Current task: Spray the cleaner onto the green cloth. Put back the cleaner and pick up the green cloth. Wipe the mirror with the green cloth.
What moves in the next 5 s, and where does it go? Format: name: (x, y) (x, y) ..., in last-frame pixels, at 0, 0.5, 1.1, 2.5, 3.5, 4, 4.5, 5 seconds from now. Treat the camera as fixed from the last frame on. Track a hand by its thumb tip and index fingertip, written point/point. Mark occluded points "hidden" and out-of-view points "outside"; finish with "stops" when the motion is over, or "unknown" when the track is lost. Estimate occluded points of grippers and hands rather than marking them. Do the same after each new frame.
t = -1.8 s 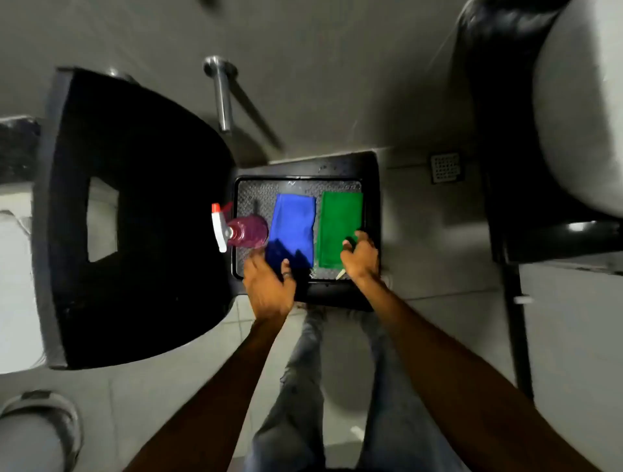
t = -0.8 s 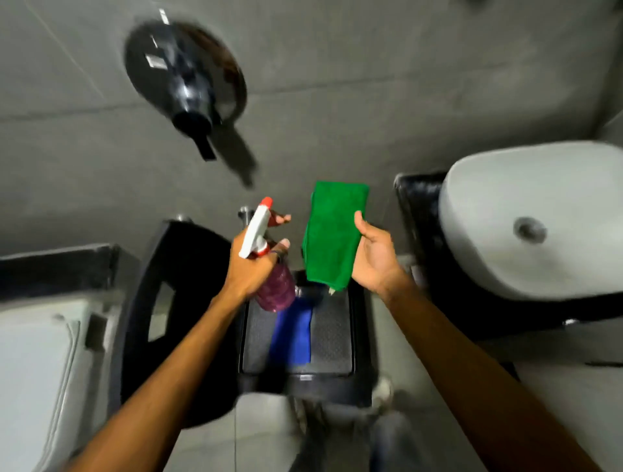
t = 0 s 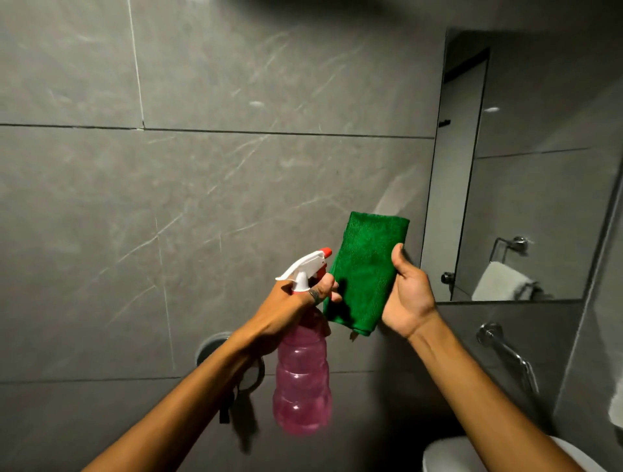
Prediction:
pink spray bottle: (303, 355) (302, 406) (304, 393) outside hidden hidden hidden hidden
green cloth: (366, 272) (368, 275) (361, 283) outside (389, 413) (482, 308) (441, 260) (551, 273)
left hand: (335, 280)/(331, 247) (334, 324)/(330, 292) (323, 314)/(316, 283) outside (373, 422)/(372, 422) (439, 226)/(431, 213) (412, 192)/(413, 156) (416, 192)/(420, 155)
right hand: (396, 244)/(354, 248) (393, 249)/(362, 248) (383, 257)/(353, 260) outside (430, 415)/(388, 400) (504, 298)/(482, 289) (425, 264)/(434, 243) (549, 260)/(564, 248)

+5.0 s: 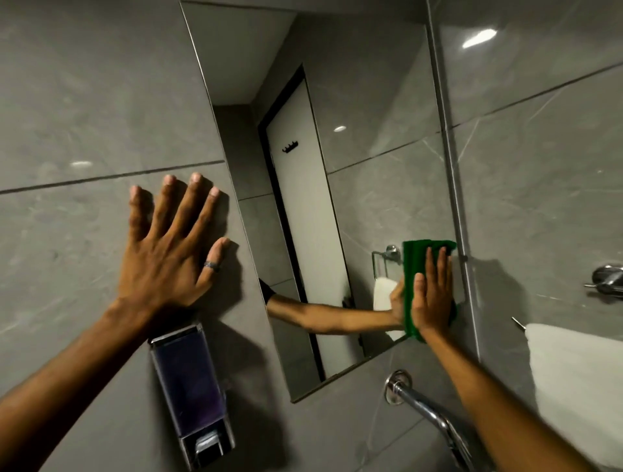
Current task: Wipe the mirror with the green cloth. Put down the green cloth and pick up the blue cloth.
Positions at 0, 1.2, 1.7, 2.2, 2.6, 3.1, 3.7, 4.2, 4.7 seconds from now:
green cloth: (428, 287) (411, 190) (351, 135) (235, 61) (397, 74) (358, 137) (209, 403) outside outside
left hand: (223, 244)/(209, 188) (199, 169)/(184, 115) (200, 168)/(182, 111) (195, 167)/(170, 111) (205, 174)/(177, 120) (203, 170)/(177, 117) (213, 405)/(185, 337) outside unknown
right hand: (421, 274)/(430, 252) (403, 171)/(411, 148) (333, 108)/(349, 81) (202, 43)/outside (382, 41)/(396, 20) (345, 111)/(354, 86) unknown

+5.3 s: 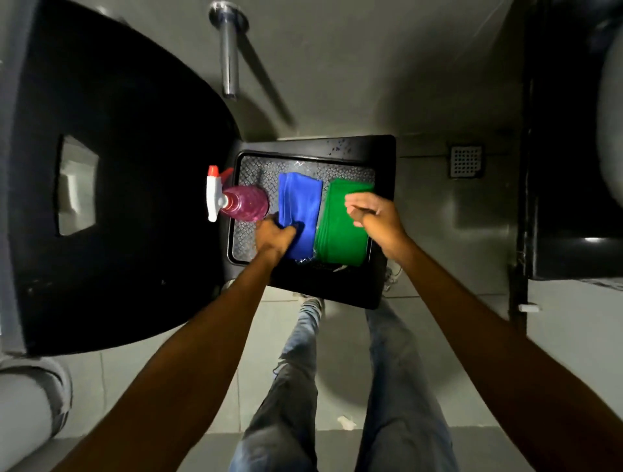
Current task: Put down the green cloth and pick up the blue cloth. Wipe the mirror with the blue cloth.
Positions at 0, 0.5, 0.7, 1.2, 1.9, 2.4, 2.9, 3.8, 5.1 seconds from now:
blue cloth: (299, 214) (431, 120) outside hidden hidden hidden hidden hidden hidden
left hand: (300, 224)/(284, 226) (438, 114)/(458, 92) unknown
right hand: (351, 211)/(348, 201) (469, 127)/(449, 91) unknown

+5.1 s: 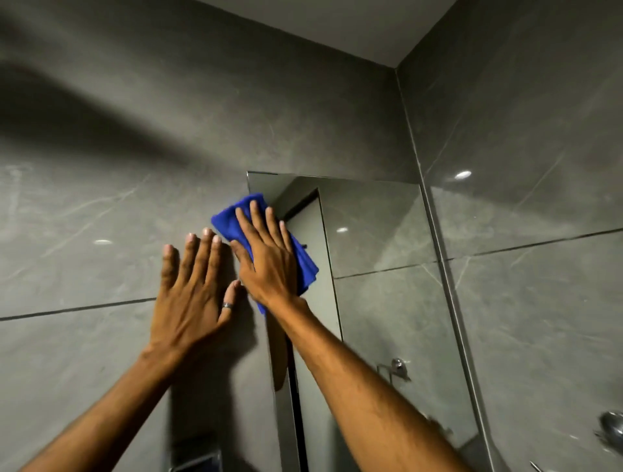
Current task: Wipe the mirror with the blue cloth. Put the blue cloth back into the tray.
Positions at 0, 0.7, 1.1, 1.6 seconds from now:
blue cloth: (264, 250) outside hidden hidden
left hand: (236, 285)/(212, 243) outside unknown
right hand: (237, 241)/(245, 209) outside unknown

